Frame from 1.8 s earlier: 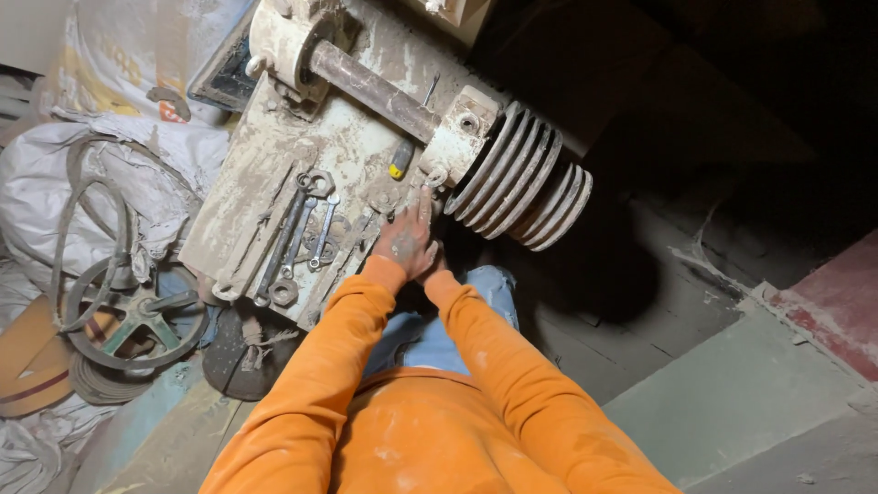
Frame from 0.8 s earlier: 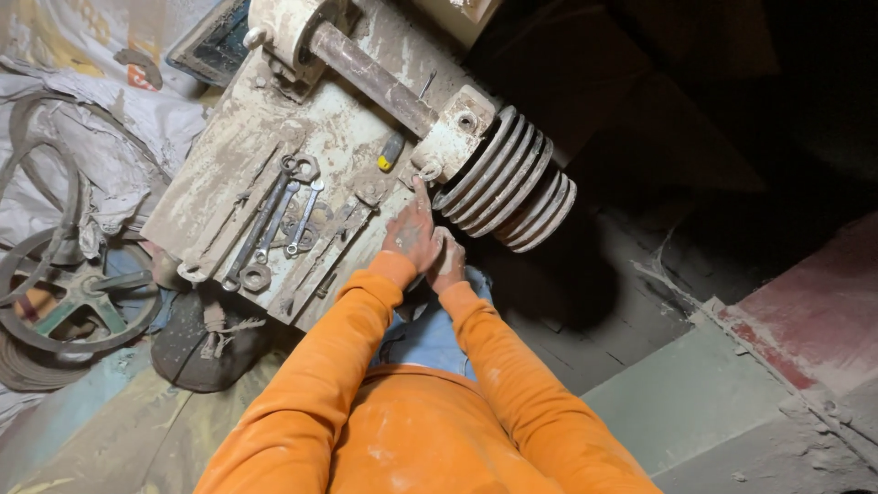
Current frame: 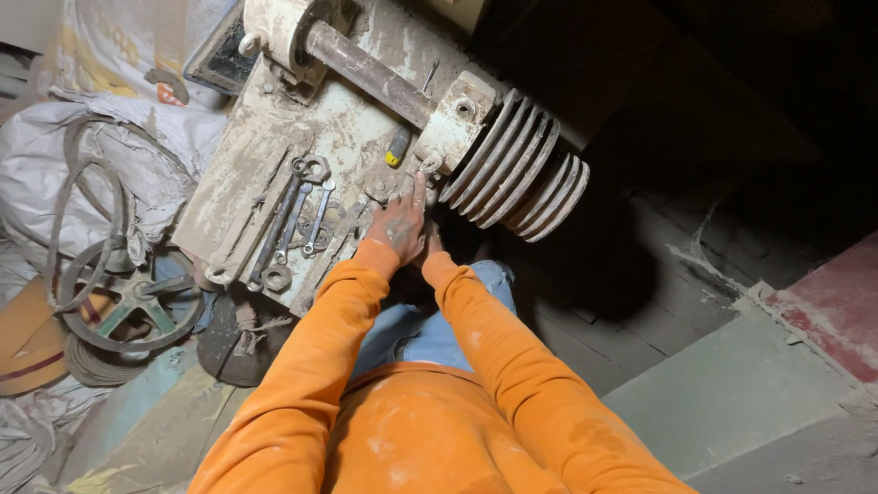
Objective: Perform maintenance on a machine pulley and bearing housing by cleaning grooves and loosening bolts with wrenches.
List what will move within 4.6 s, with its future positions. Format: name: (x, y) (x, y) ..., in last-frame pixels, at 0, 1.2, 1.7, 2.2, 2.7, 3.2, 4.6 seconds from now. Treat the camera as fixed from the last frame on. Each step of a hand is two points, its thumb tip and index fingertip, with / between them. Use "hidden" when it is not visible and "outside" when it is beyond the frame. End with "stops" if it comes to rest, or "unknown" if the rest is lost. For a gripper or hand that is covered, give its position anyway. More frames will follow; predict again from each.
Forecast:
steel combination wrench: hidden hidden (417, 224) (510, 182) (387, 248) (413, 274) (188, 434)
left hand: (424, 233)/(415, 173) (428, 223)/(402, 169) (389, 198)/(369, 177) (405, 203)/(397, 189) (414, 212)/(408, 210) (410, 203)/(390, 190) (354, 227)/(341, 219)
right hand: (387, 240)/(391, 220) (417, 226)/(413, 212) (428, 249)/(429, 249) (499, 218)/(493, 229) (399, 269)/(415, 278) (414, 291)/(416, 301) (231, 393)/(243, 379)

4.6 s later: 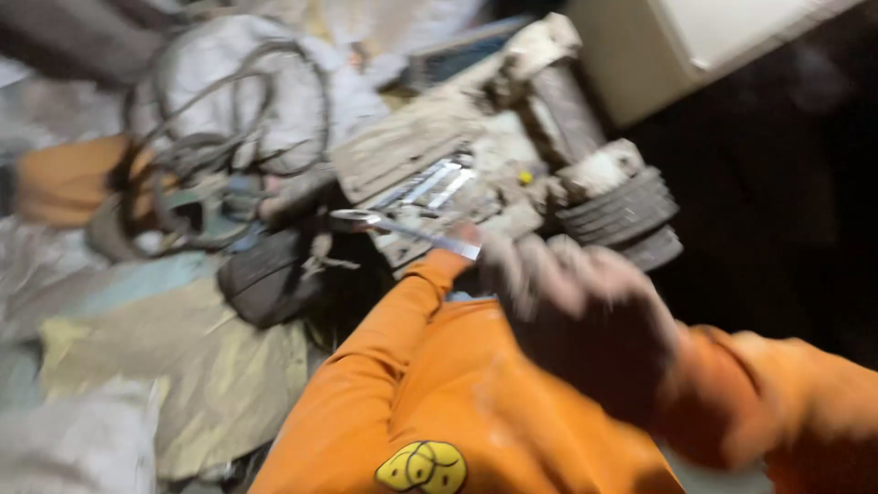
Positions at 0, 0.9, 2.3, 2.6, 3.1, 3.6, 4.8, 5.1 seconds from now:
steel combination wrench: (432, 239) (616, 234) (620, 233) (621, 229) stops
left hand: (466, 218)/(454, 206) (515, 229)/(511, 216) (517, 236)/(518, 215) (525, 224)/(519, 229) (513, 236)/(514, 221) (524, 221)/(521, 231) (514, 234)/(518, 222) (517, 228)/(513, 228)
right hand: (511, 228)/(517, 227) (606, 256)/(609, 265) (609, 257)/(613, 262) (608, 255)/(615, 261) stops

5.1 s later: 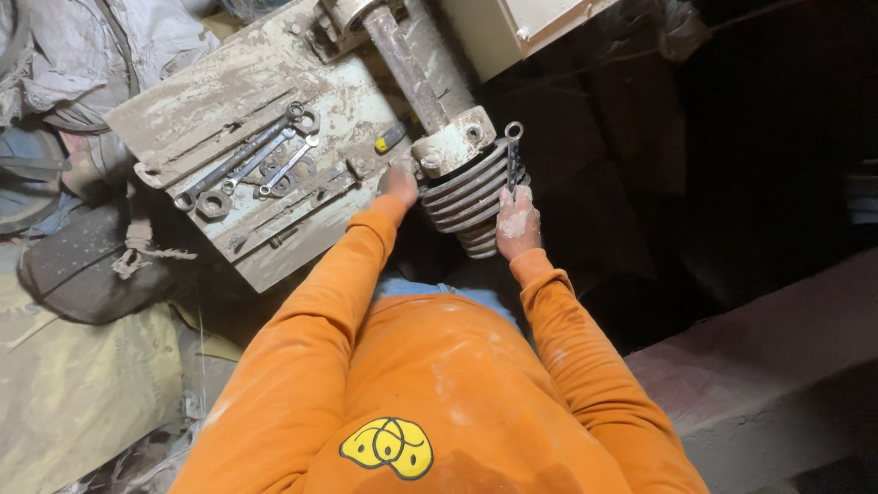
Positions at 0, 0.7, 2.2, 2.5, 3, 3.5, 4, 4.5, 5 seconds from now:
steel combination wrench: (513, 162) (514, 163) (512, 163) (511, 163) (512, 166) (513, 163) (506, 154) (498, 152) (508, 153)
left hand: (411, 172)/(407, 172) (413, 174)/(407, 182) (416, 180)/(410, 156) (418, 164)/(416, 171) (418, 183)/(410, 165) (416, 173)/(397, 152) (409, 170)/(399, 160) (387, 149)/(396, 158) (400, 150)/(390, 141)
right hand: (505, 190)/(512, 195) (505, 192)/(511, 197) (501, 193)/(509, 199) (501, 195)/(508, 199) (503, 194)/(509, 197) (504, 192)/(510, 198) (499, 190)/(505, 190) (492, 183)/(498, 181) (503, 182)/(507, 183)

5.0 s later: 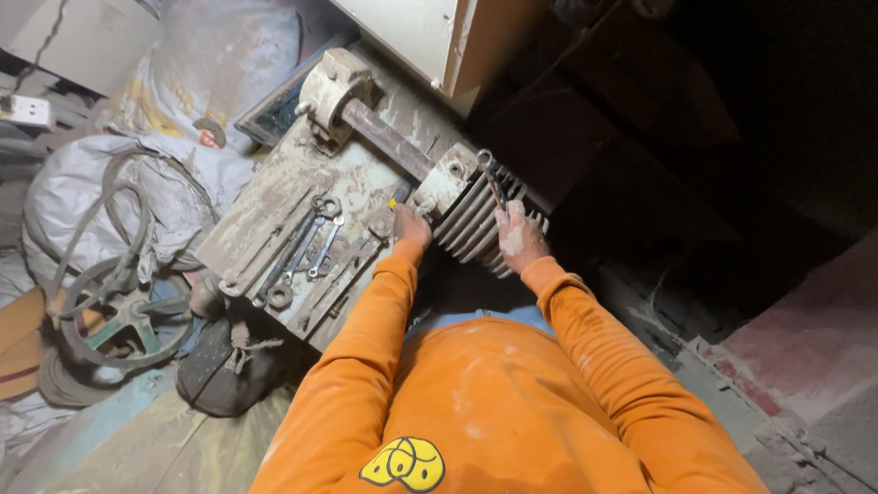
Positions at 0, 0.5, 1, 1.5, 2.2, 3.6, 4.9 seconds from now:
steel combination wrench: (495, 185) (492, 187) (497, 208) (402, 311) (424, 302) (397, 248) (410, 251)
multi-groove metal pulley: (483, 220) (483, 220) (483, 220) (483, 220) (483, 220) (483, 220) (508, 225)
dusty metal bolt: hidden (408, 232) (407, 284) (410, 335) (387, 330) (354, 298) (379, 299)
left hand: (418, 214)/(408, 209) (400, 229)/(405, 226) (384, 288)/(401, 281) (386, 351)/(391, 339) (371, 341)/(375, 337) (340, 293)/(355, 295) (452, 230)/(462, 229)
right hand: (499, 211)/(506, 211) (496, 213)/(503, 211) (482, 245)/(495, 250) (408, 351)/(399, 349) (414, 321)/(416, 312) (384, 263)/(385, 255) (562, 219)/(550, 225)

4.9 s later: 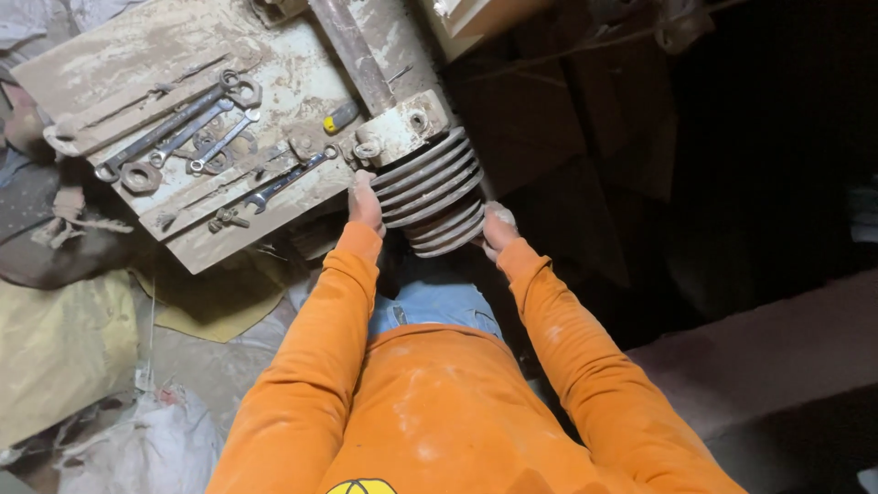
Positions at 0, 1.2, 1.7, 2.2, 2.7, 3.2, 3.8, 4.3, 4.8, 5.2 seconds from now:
multi-groove metal pulley: (429, 193) (441, 183) (454, 152) (457, 150) (458, 179) (460, 191) (461, 177) (440, 185) (449, 193) (454, 180)
left hand: (365, 172)/(378, 174) (376, 178)/(399, 181) (471, 146)/(382, 153) (479, 150)/(384, 136) (467, 187)/(377, 167) (441, 230)/(388, 216) (420, 241)/(398, 232) (418, 258)/(400, 249) (336, 266)/(337, 265) (238, 296)/(245, 292)
right hand: (486, 204)/(471, 205) (482, 195)/(497, 180) (459, 59)/(447, 62) (446, 41)/(439, 69) (455, 71)/(456, 89) (481, 112)/(473, 117) (460, 140)/(492, 99) (485, 121)/(493, 109) (478, 149)/(505, 130) (481, 131)/(499, 126)

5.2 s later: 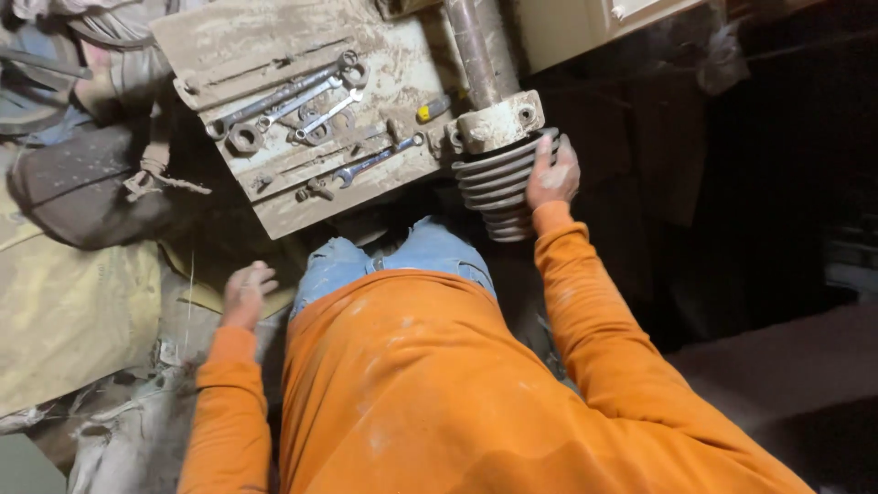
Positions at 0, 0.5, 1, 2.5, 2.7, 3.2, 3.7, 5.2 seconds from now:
multi-groove metal pulley: (502, 184) (570, 143) (603, 163) (530, 124) (536, 125) (527, 116) (470, 83) (470, 83)
left hand: (262, 263)/(267, 262) (237, 215)/(240, 218) (285, 169)/(284, 170) (309, 173)/(284, 172) (294, 180)/(275, 178) (258, 206)/(243, 208) (235, 275)/(237, 279) (229, 293)/(235, 296)
right hand: (545, 136)/(559, 137) (573, 166)/(609, 166) (598, 175)/(615, 176) (583, 101)/(582, 114) (599, 87)/(598, 97) (586, 78)/(596, 76) outside (393, 70)/(404, 56)

